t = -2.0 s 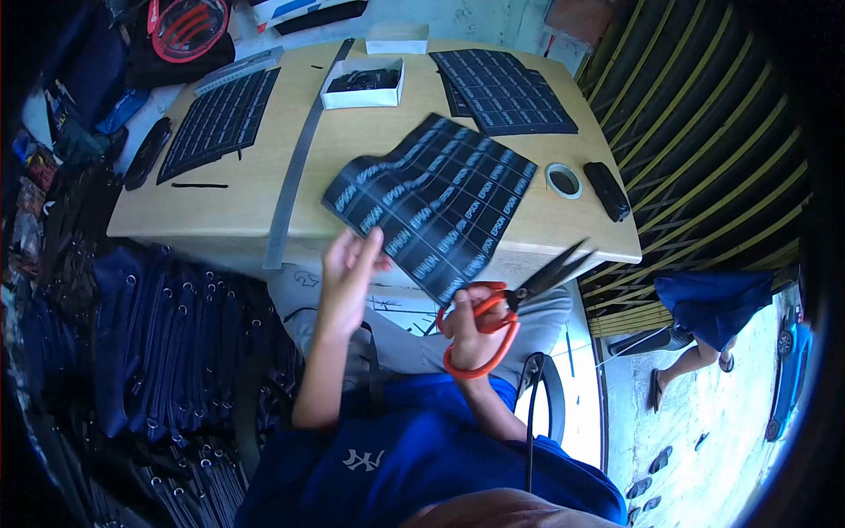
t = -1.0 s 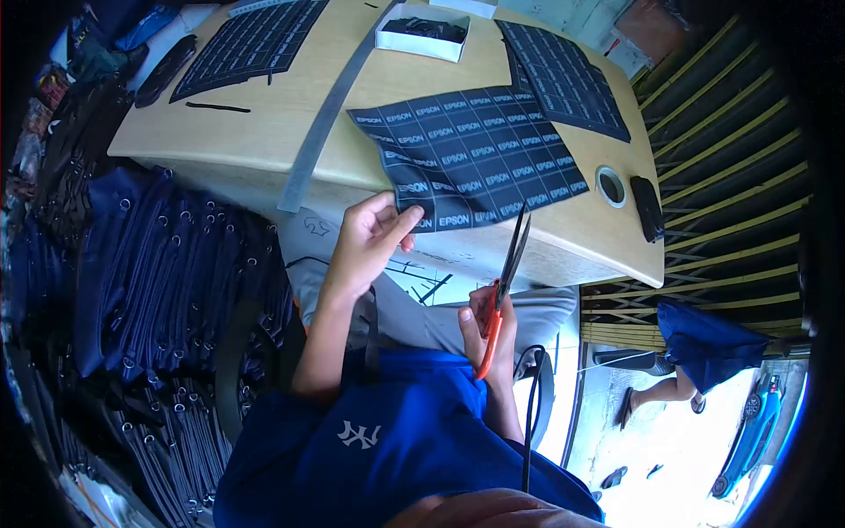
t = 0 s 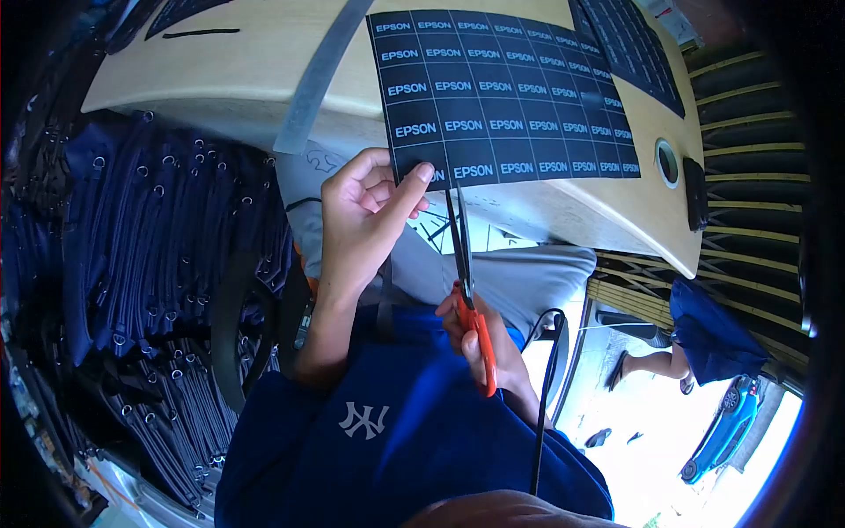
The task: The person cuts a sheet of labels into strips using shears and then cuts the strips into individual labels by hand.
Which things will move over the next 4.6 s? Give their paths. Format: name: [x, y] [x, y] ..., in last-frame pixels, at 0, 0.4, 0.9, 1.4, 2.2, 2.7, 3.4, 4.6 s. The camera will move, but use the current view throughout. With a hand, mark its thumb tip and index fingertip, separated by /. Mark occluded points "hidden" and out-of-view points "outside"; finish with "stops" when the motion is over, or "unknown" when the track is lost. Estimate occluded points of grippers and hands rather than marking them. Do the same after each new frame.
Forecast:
orange-handled shears: [467, 293] [468, 278] [468, 275] [471, 272] [469, 270] [470, 272] [459, 268] [459, 268]
black EPSON label sheet: [508, 100] [509, 108] [505, 110] [504, 112] [503, 109] [500, 109] [503, 119] [498, 125]
left hand: [428, 172]/[419, 167] [436, 182]/[425, 171] [436, 184]/[427, 177] [439, 185]/[430, 178] [440, 184]/[430, 177] [436, 183]/[427, 175] [435, 171]/[438, 170] [422, 145]/[428, 145]
right hand: [455, 336]/[445, 316] [461, 315]/[445, 304] [464, 310]/[444, 301] [467, 306]/[447, 302] [473, 298]/[448, 309] [469, 289]/[458, 316] [461, 309]/[439, 308] [451, 282]/[447, 314]

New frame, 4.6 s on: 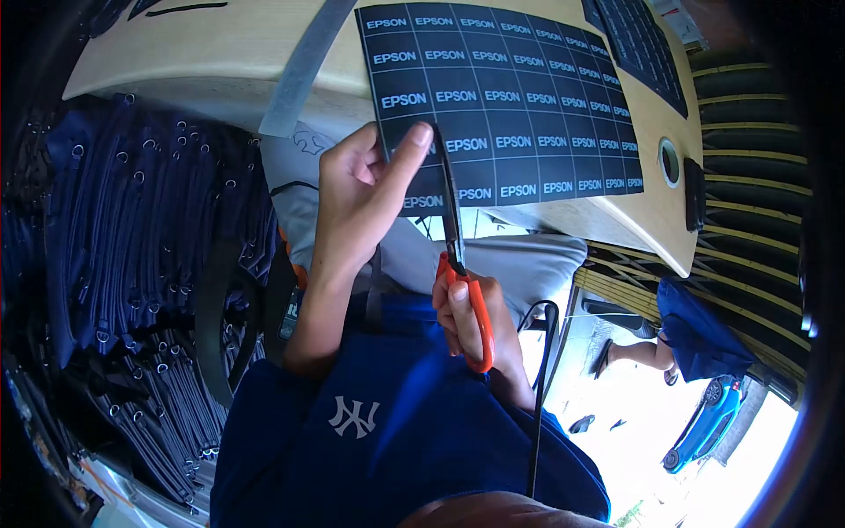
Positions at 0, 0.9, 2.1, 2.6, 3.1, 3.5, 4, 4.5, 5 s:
orange-handled shears: [457, 261] [458, 256] [463, 253] [468, 252] [466, 251] [462, 260] [467, 257] stops
black EPSON label sheet: [508, 112] [514, 125] [518, 126] [525, 137] [521, 136] [522, 135] [528, 142] stops
left hand: [424, 129]/[429, 130] [438, 141]/[441, 152] [436, 128]/[441, 139] [447, 143]/[446, 158] [443, 141]/[446, 152] [443, 134]/[448, 145] [443, 140]/[446, 153] [447, 141]/[453, 149] [448, 147]/[455, 152]
right hand: [449, 278]/[442, 309] [468, 288]/[433, 295] [478, 288]/[435, 292] [482, 284]/[449, 305] [476, 282]/[440, 295] [470, 272]/[434, 300] [481, 287]/[435, 288] [490, 300]/[440, 283] [489, 276]/[439, 292]

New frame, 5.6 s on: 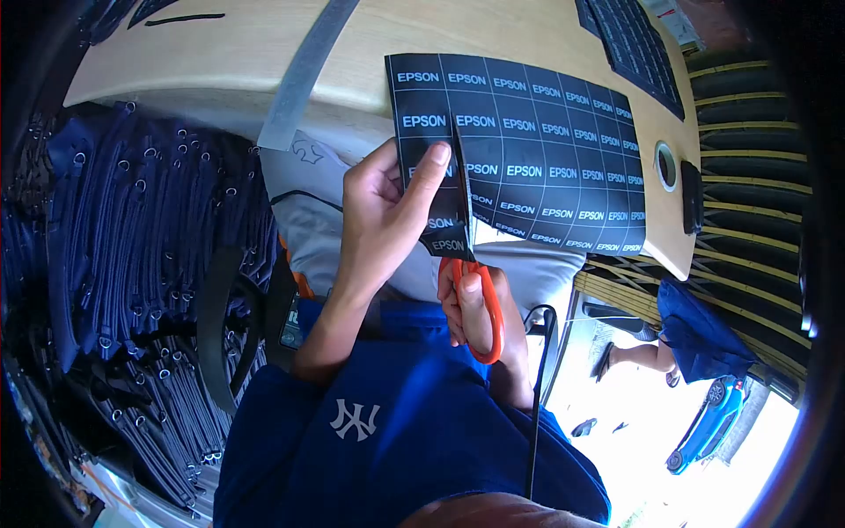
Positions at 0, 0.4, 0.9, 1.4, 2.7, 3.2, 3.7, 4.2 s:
orange-handled shears: [470, 259] [469, 252] [475, 252] [477, 253] [481, 219] [503, 195] [502, 180] [493, 166]
black EPSON label sheet: [524, 154] [531, 170] [541, 193] [540, 188] outside [622, 43] [637, 90] [582, 47]
left hand: [442, 146]/[447, 158] [444, 140]/[447, 155] [455, 158]/[449, 176] [454, 157]/[446, 177] [560, 124]/[560, 118] [583, 129]/[589, 120] [565, 117]/[569, 103] [466, 24]/[464, 8]
right hand: [475, 276]/[448, 301] [500, 295]/[443, 296] [502, 284]/[461, 304] [490, 272]/[460, 316] [516, 245]/[427, 253] [516, 205]/[447, 222] [507, 190]/[452, 215] [477, 193]/[480, 220]

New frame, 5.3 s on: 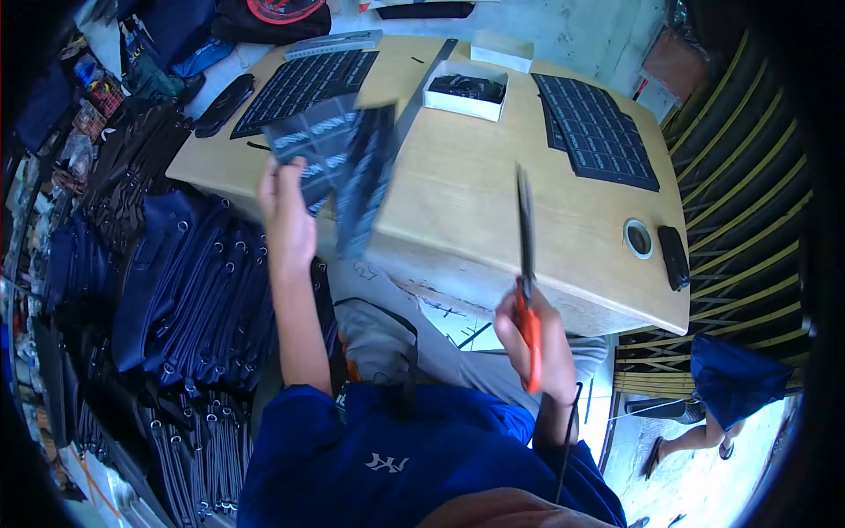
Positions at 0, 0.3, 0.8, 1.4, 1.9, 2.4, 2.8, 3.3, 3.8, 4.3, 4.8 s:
orange-handled shears: [527, 288] [394, 218] [340, 241] [484, 186] [536, 162] [505, 164] [489, 169] [421, 185] [383, 257] [542, 175] [467, 194]
black EPSON label sheet: [346, 165] [145, 177] [240, 203] [380, 194] [481, 242] [419, 178] [377, 145] [368, 144] [297, 159] [393, 164] [432, 196]
long steel ruler: [412, 110] [412, 110] [412, 110] [459, 92] [487, 88] [465, 87] [454, 96] [423, 103] [407, 133] [475, 86] [440, 105]
left hand: [291, 161]/[299, 151] [172, 175]/[178, 158] [227, 198]/[239, 187] [348, 158]/[376, 157] [457, 210]/[491, 213] [357, 164]/[382, 152] [299, 187]/[318, 169] [289, 180]/[304, 181] [287, 184]/[304, 182] [356, 219]/[359, 203] [371, 235]/[377, 222]
right hand: [487, 323]/[502, 314] [397, 246]/[420, 215] [374, 232]/[372, 221] [476, 192]/[479, 147] [513, 145]/[524, 135] [482, 168]/[496, 136] [470, 176]/[476, 144] [431, 184]/[427, 165] [395, 229]/[395, 221] [492, 132]/[497, 112] [447, 182]/[459, 179]

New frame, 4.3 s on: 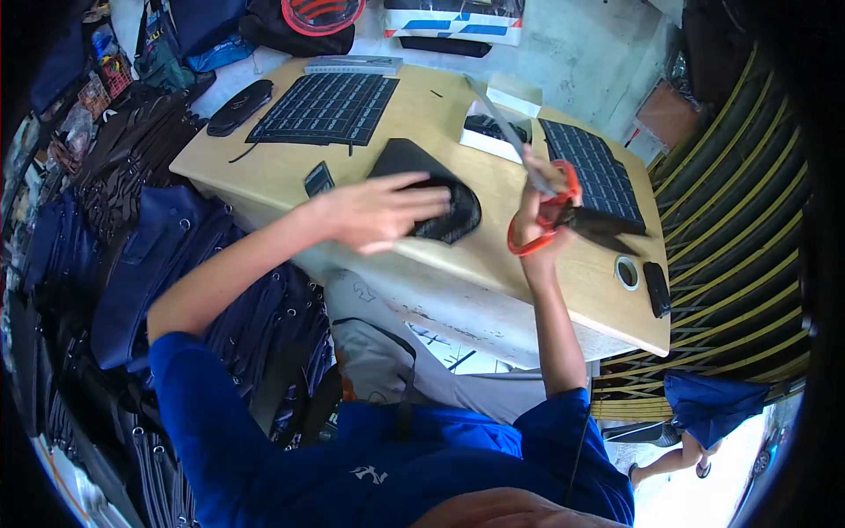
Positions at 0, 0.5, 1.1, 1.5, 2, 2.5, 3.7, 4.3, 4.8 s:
orange-handled shears: [568, 215] [498, 226] [427, 301] [443, 298] [465, 280] [417, 300] [387, 307] stops
black EPSON label sheet: [429, 191] [460, 225] [413, 221] [414, 222] [413, 221] [408, 224] [395, 234] [390, 229] [392, 225]
long steel ruler: [506, 129] [471, 143] [448, 167] [448, 178] [440, 196] stops
left hand: [388, 239]/[392, 224] [401, 256]/[406, 243] [322, 217]/[330, 216] [317, 236]/[320, 242] [328, 241]/[305, 221] [337, 245]/[345, 248] [328, 228]/[335, 238] [320, 224]/[327, 229] [324, 225]/[330, 232]
right hand: [529, 175]/[538, 159] [481, 214]/[494, 212] [451, 284]/[448, 272] [462, 292]/[456, 275] [454, 290]/[457, 264] [407, 342]/[419, 331] [388, 333]/[404, 349] [387, 340]/[392, 338] [388, 332]/[392, 335]

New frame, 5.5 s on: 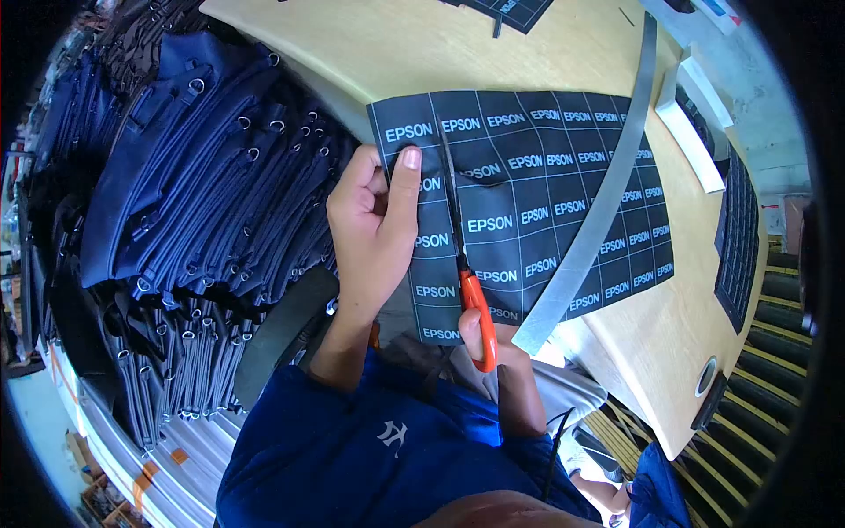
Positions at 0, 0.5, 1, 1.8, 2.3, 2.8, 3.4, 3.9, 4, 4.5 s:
orange-handled shears: [463, 264] [464, 263] [463, 262] [455, 263] [459, 261] [453, 254] [452, 247] [449, 243] stops
left hand: [415, 154]/[420, 168] [410, 155]/[416, 170] [412, 152]/[416, 173] [408, 151]/[415, 173] [406, 118]/[418, 133] [409, 127]/[420, 136] [410, 136]/[417, 151] [407, 134]/[416, 146] [406, 133]/[414, 144] [397, 139]/[407, 150]
right hand: [444, 320]/[436, 295] [453, 311]/[440, 287] [447, 307]/[435, 296] [438, 289]/[429, 295] [457, 289]/[454, 293] [428, 311]/[433, 283] [426, 299]/[430, 262] [427, 278]/[440, 261] [420, 281]/[432, 259] [434, 262]/[448, 250]

